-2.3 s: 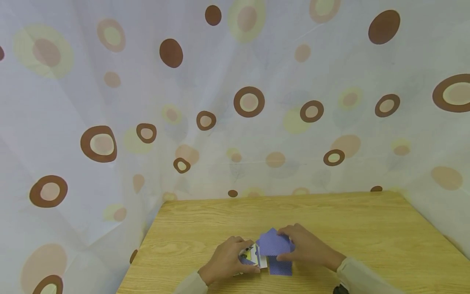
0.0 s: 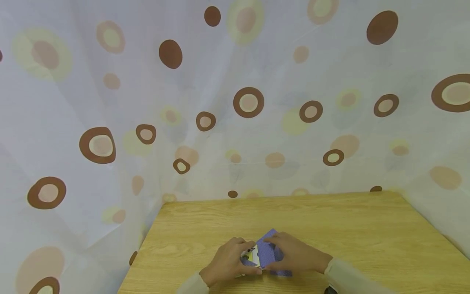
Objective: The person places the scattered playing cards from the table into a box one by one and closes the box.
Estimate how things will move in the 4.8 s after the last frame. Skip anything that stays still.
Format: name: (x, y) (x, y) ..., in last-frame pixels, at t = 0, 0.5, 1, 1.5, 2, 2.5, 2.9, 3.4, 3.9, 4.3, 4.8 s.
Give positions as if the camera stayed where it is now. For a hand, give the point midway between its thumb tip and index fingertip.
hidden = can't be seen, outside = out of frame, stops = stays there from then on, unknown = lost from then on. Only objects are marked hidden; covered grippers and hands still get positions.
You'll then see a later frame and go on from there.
blue-backed playing card: (281, 264) (281, 264) (281, 264) (281, 264) (281, 264) (281, 264) (281, 264) (281, 261) (297, 253) (304, 251) (304, 255)
right hand: (268, 249) (269, 251) (266, 251) (265, 251) (266, 254) (279, 243) (291, 248) (288, 249) (301, 245) (311, 243) (307, 249)

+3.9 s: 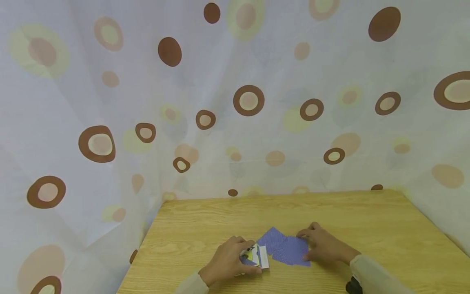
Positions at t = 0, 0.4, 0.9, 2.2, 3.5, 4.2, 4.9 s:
blue-backed playing card: (297, 252) (304, 250) (304, 254) (312, 251) (313, 252) (310, 249) (300, 248)
right hand: (302, 244) (311, 242) (308, 247) (313, 249) (314, 247) (315, 247) (304, 245)

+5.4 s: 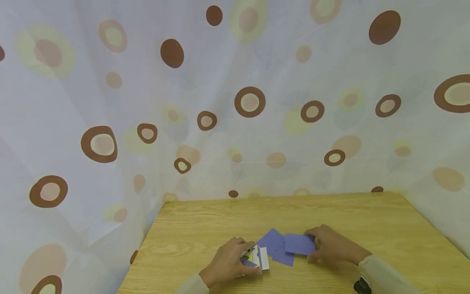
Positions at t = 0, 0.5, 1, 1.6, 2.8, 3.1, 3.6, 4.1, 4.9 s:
blue-backed playing card: (300, 244) (299, 243) (295, 241) (291, 241) (285, 246) (283, 246) (280, 249) (277, 252) (274, 255)
right hand: (307, 244) (307, 241) (303, 240) (299, 241) (293, 244) (292, 245) (288, 245) (284, 248) (281, 251)

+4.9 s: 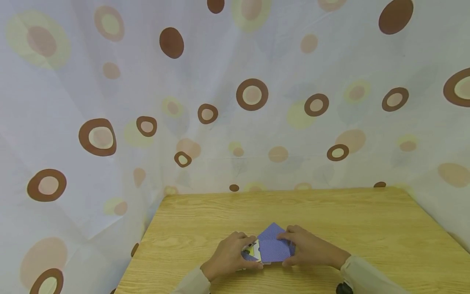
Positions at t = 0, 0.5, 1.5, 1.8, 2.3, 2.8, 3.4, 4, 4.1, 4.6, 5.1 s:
blue-backed playing card: (275, 251) (271, 251) (266, 250) (267, 251) (262, 251) (262, 251) hidden hidden hidden hidden hidden
right hand: (282, 247) (274, 246) (270, 245) (270, 246) (266, 247) (267, 249) (267, 244) (280, 233) (280, 232) (277, 228) (283, 235)

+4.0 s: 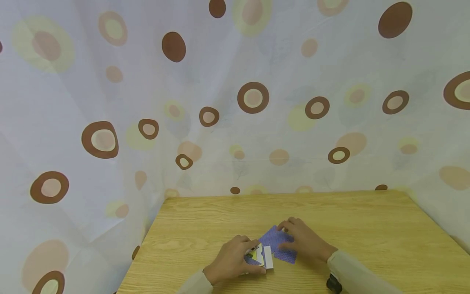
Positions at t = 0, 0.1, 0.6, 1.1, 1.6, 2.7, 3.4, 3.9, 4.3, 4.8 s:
blue-backed playing card: (273, 239) (273, 239) (274, 239) (278, 242) (285, 235) (291, 235) (291, 236) (289, 237) (289, 238) (286, 240)
right hand: (281, 235) (282, 235) (278, 231) (284, 237) (287, 232) (294, 232) (293, 232) (292, 233) (291, 234) (288, 235)

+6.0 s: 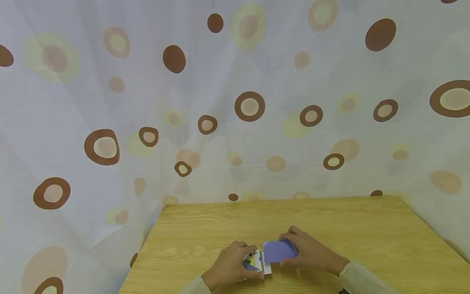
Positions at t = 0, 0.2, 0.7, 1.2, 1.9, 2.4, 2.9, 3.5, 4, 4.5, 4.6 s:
blue-backed playing card: (280, 252) (279, 253) (277, 257) (277, 257) (276, 259) (272, 260) (269, 260) (267, 261) stops
right hand: (282, 247) (281, 248) (279, 252) (279, 252) (277, 254) (271, 257) (268, 257) (272, 256) (270, 254) (270, 258) (269, 258)

